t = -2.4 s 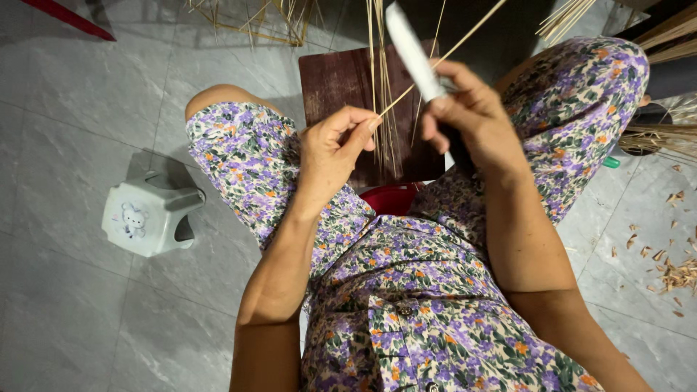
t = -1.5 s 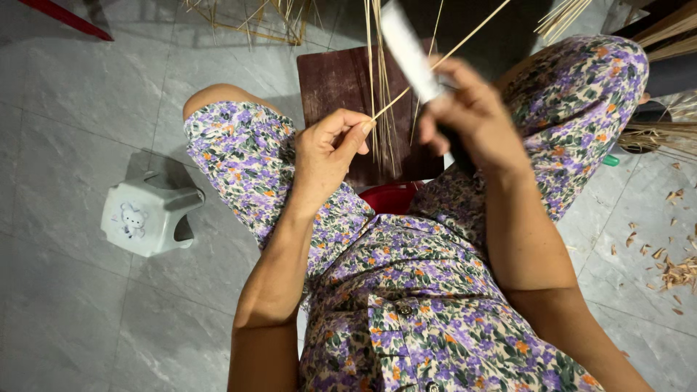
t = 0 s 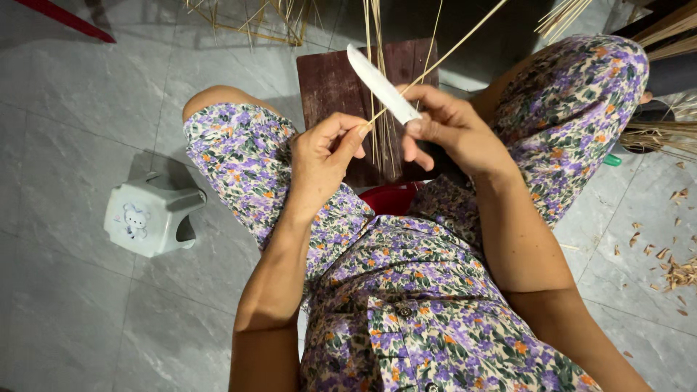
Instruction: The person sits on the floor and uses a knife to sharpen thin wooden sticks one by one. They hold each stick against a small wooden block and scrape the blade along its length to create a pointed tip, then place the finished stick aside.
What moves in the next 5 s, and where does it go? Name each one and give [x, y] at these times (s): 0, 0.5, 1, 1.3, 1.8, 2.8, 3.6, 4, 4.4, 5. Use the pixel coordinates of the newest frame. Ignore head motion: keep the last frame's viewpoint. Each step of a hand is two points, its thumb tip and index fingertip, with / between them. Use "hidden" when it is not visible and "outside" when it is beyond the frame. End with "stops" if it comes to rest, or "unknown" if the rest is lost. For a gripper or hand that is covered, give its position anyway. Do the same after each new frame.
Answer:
knife with black handle: [407, 115] [437, 85] [409, 113] [437, 90] [407, 119] [400, 128] [399, 126] [405, 118] [404, 119] [428, 97]
left hand: [363, 128]/[366, 129] [360, 130]/[362, 131] [377, 116]/[380, 116] [372, 119]/[373, 119] [374, 118]/[376, 115] [374, 122]/[375, 118] [373, 119]/[371, 116] [374, 117]/[371, 112] [373, 118]/[370, 116] [377, 123]/[380, 125]
right hand: [418, 113]/[402, 87] [432, 96]/[418, 65] [417, 117]/[397, 85] [434, 105]/[416, 65] [418, 121]/[396, 89] [410, 133]/[386, 103] [411, 125]/[389, 94] [413, 121]/[394, 89] [415, 121]/[395, 90] [427, 112]/[407, 82]

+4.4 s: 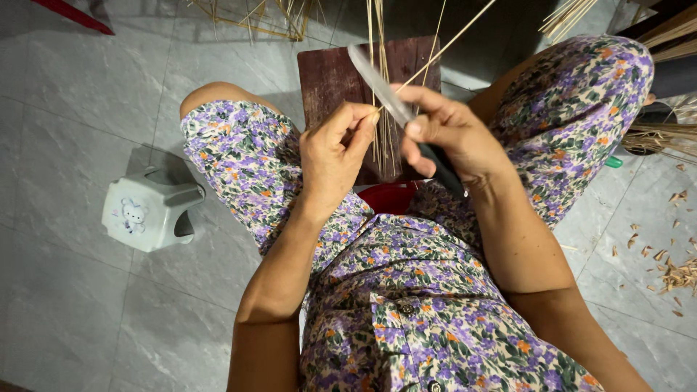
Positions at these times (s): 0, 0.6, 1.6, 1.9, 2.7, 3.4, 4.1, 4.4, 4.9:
knife with black handle: [405, 118] [429, 96] [401, 127] [428, 95] [433, 93] [413, 113] [432, 99] [480, 77] [400, 123]
thin wooden stick: [436, 57] [435, 60] [439, 62] [435, 63] [435, 61] [427, 62] [442, 56] [424, 76] [426, 58]
left hand: [374, 116]/[371, 114] [377, 121]/[380, 123] [374, 122]/[382, 124] [376, 122]/[383, 124] [373, 123]/[381, 129] [372, 124]/[379, 130] [364, 127]/[372, 119] [296, 159]/[301, 151] [372, 133]/[379, 120]
right hand: [416, 120]/[396, 88] [428, 111]/[409, 80] [410, 133]/[387, 107] [427, 112]/[406, 85] [430, 106]/[410, 76] [419, 120]/[397, 89] [435, 107]/[416, 72] [483, 84]/[467, 38] [409, 131]/[385, 98]

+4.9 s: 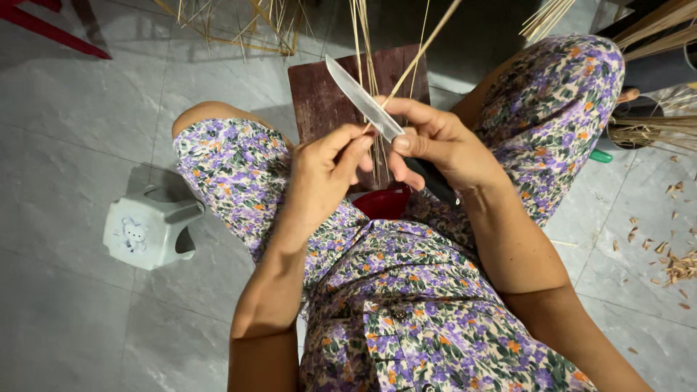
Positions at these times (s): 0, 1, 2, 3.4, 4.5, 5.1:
knife with black handle: [391, 131] [419, 100] [409, 115] [392, 127] [413, 103] [492, 69]
thin wooden stick: [412, 66] [410, 76] [404, 76] [394, 80] [371, 119] [368, 123]
left hand: [364, 141]/[371, 128] [355, 145]/[367, 145] [360, 145]/[371, 130] [358, 145]/[369, 135] [346, 156]/[361, 150] [335, 157]/[348, 152]
right hand: [399, 137]/[375, 107] [418, 115]/[397, 84] [413, 123]/[392, 90] [397, 139]/[377, 106] [416, 113]/[399, 78] [494, 60]/[493, 23]

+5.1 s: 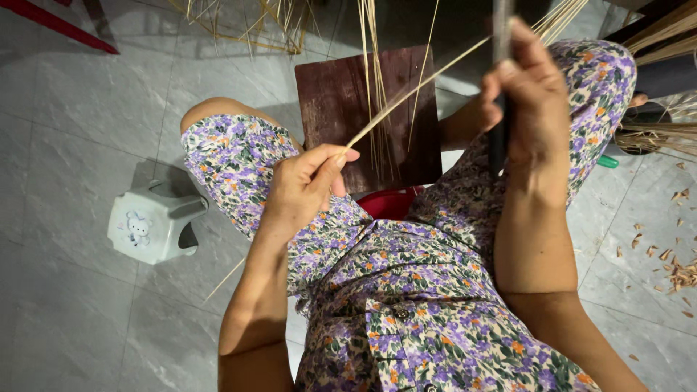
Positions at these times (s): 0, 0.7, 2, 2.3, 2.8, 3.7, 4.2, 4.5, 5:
knife with black handle: [500, 71] [458, 73] [517, 73] [510, 76] [501, 74] [459, 92] [358, 136] [342, 141] [387, 103]
thin wooden stick: [374, 123] [427, 74] [360, 22] hidden hidden hidden hidden hidden hidden
thin wooden stick: [427, 51] [427, 51] [427, 51] [427, 51] [431, 35] [404, 83] [379, 47] [376, 31] [390, 55]
left hand: [339, 156]/[353, 152] [405, 123]/[418, 128] outside [431, 52]/[413, 22] [435, 78]/[424, 71] [393, 121]/[407, 106] [318, 165]/[327, 146] [306, 151]/[316, 141] [269, 183]/[279, 166]
right hand: [502, 62]/[502, 25] [442, 76]/[440, 60] [510, 68]/[505, 48] [502, 73]/[496, 54] [494, 69]/[487, 49] [454, 99]/[449, 53] [356, 143]/[339, 105] [337, 140]/[317, 114] [382, 99]/[370, 66]

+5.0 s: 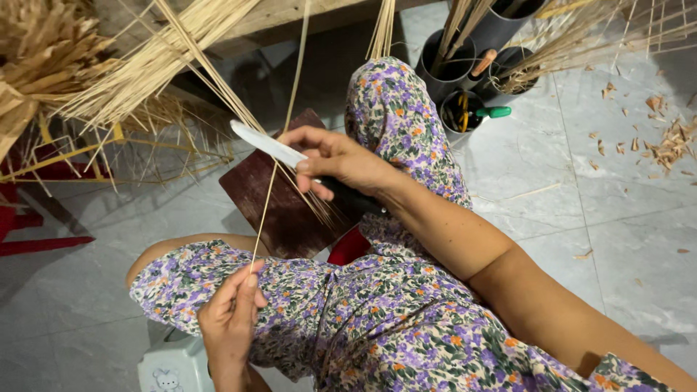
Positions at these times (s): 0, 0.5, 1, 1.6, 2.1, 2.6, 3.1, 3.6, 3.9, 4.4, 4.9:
knife with black handle: [306, 166] [314, 166] [328, 144] [339, 139] [327, 183] [340, 140] [335, 164] [334, 145] [365, 108] [313, 204] [343, 134]
thin wooden stick: [284, 133] [290, 142] [295, 170] [297, 199] [281, 238] [291, 236] [270, 237] [285, 238] [261, 240] [288, 236] [283, 260]
left hand: [253, 280]/[255, 261] [252, 298]/[252, 281] [271, 284]/[268, 262] [273, 284]/[276, 273] [275, 280]/[278, 272] [270, 299]/[274, 291] [259, 295]/[264, 285] [265, 300]/[270, 290] [252, 307]/[258, 296] [286, 276]/[292, 265] [278, 287]/[284, 278]
right hand: [299, 166]/[277, 147] [311, 161]/[291, 144] [321, 146]/[304, 127] [337, 138]/[322, 122] [331, 181]/[302, 149] [339, 138]/[322, 125] [335, 166]/[306, 138] [337, 144]/[320, 134] [361, 112]/[340, 82] [310, 208]/[287, 202] [341, 133]/[326, 122]

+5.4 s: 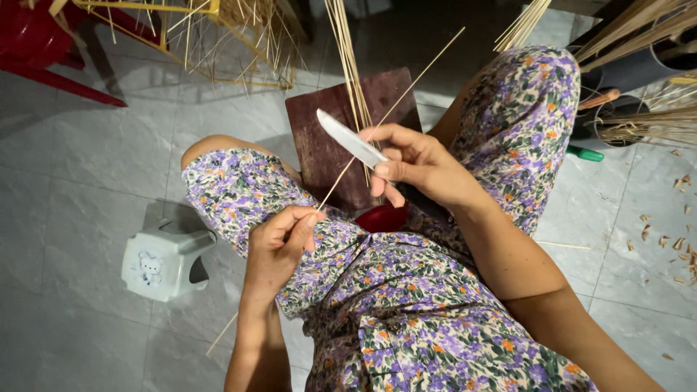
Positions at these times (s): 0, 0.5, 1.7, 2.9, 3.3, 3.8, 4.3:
knife with black handle: [381, 164] [412, 133] [446, 102] [476, 87] [390, 161] [461, 97] [452, 107]
thin wooden stick: [330, 193] [326, 204] [312, 203] [345, 187] [359, 155] [414, 125] [419, 123]
left hand: [313, 218]/[320, 216] [306, 229]/[314, 228] [296, 224]/[304, 219] [322, 209]/[328, 204] [342, 185]/[348, 177] [345, 200]/[356, 204] [338, 216]/[347, 219]
right hand: [382, 163]/[361, 135] [411, 135]/[396, 113] [448, 96]/[444, 63] [472, 85]/[472, 56] [397, 159]/[379, 122] [460, 96]/[449, 69] [451, 107]/[440, 85]

